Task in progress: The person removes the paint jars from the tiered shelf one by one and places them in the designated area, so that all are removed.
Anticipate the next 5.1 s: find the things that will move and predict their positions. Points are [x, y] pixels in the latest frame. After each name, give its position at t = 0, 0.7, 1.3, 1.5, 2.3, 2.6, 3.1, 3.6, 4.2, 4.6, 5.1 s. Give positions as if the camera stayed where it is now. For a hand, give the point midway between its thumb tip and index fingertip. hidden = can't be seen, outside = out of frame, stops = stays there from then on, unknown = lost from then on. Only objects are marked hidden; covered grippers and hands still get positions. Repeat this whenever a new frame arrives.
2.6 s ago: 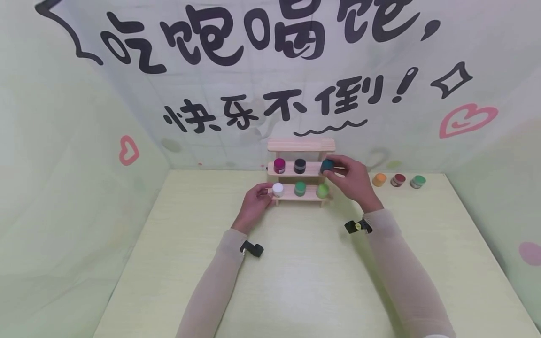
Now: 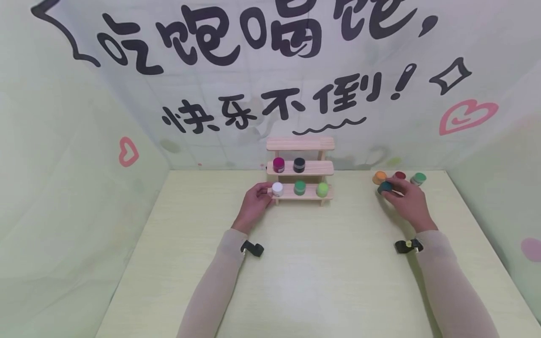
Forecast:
black paint jar: [299, 164] [299, 164] [299, 164] [299, 164] [299, 164] [299, 164] [299, 164] [299, 164] [299, 165] [301, 164] [310, 168]
right hand: [387, 186] [388, 191] [394, 181] [392, 178] [363, 167] [349, 165] [323, 165] [308, 164] [300, 163] [302, 163] [311, 167]

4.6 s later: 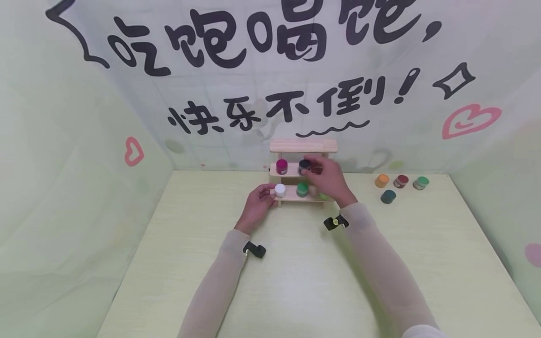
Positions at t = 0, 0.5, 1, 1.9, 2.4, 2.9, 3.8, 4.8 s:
black paint jar: [304, 166] [313, 170] [325, 175] [349, 182] [367, 188] [384, 188] [409, 192] [409, 198]
right hand: [305, 165] [315, 169] [326, 173] [350, 181] [369, 187] [386, 189] [413, 189] [417, 189]

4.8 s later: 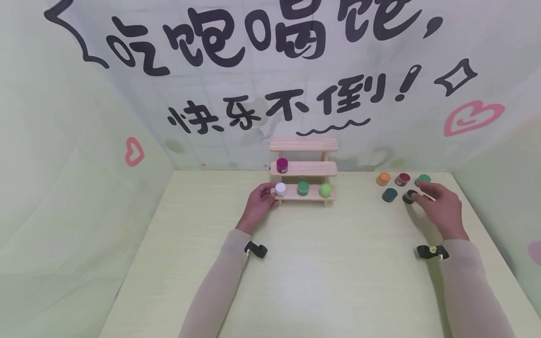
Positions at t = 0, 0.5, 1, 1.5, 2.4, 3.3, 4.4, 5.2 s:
magenta paint jar: [281, 165] [281, 165] [281, 165] [281, 165] [281, 165] [281, 165] [283, 164] [293, 167]
right hand: [418, 187] [416, 181] [399, 174] [372, 168] [330, 166] [293, 164] [282, 164] [291, 167]

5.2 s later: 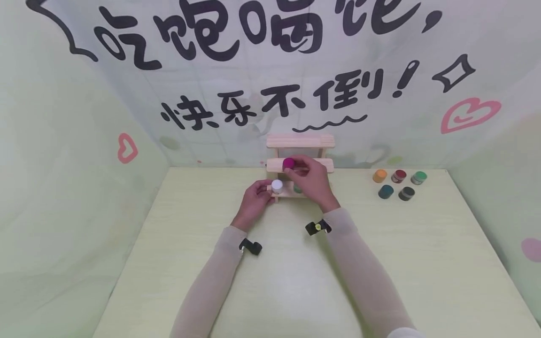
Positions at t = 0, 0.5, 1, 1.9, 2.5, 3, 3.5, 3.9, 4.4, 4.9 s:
magenta paint jar: [289, 164] [310, 169] [335, 175] [380, 188] [396, 192] [420, 194] [428, 195] stops
right hand: [287, 165] [310, 169] [335, 174] [381, 186] [398, 191] [423, 192] [434, 193] [434, 193] [439, 193] [432, 187]

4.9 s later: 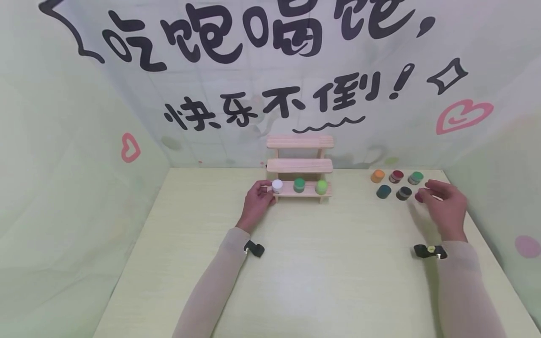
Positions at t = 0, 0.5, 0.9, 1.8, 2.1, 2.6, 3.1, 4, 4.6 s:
lime green paint jar: [321, 187] [321, 187] [321, 187] [322, 187] [322, 187] [324, 187] [328, 189] [344, 202] [363, 208]
right hand: [428, 186] [392, 177] [371, 174] [323, 184] [323, 185] [323, 185] [328, 188] [344, 202] [366, 208]

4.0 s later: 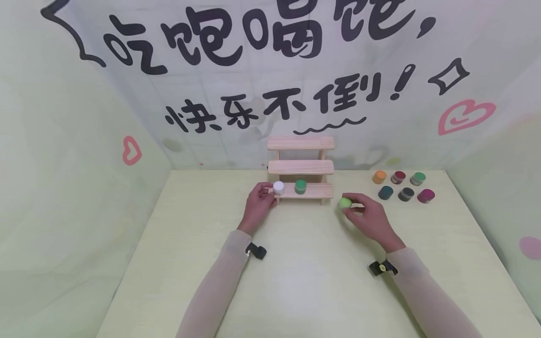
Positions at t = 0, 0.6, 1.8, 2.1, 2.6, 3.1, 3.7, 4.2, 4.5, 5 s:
lime green paint jar: [345, 204] [365, 209] [393, 211] stops
right hand: [345, 203] [367, 209] [396, 209] [396, 209] [399, 204] [397, 196] [375, 190] [350, 190] [339, 188] [323, 187]

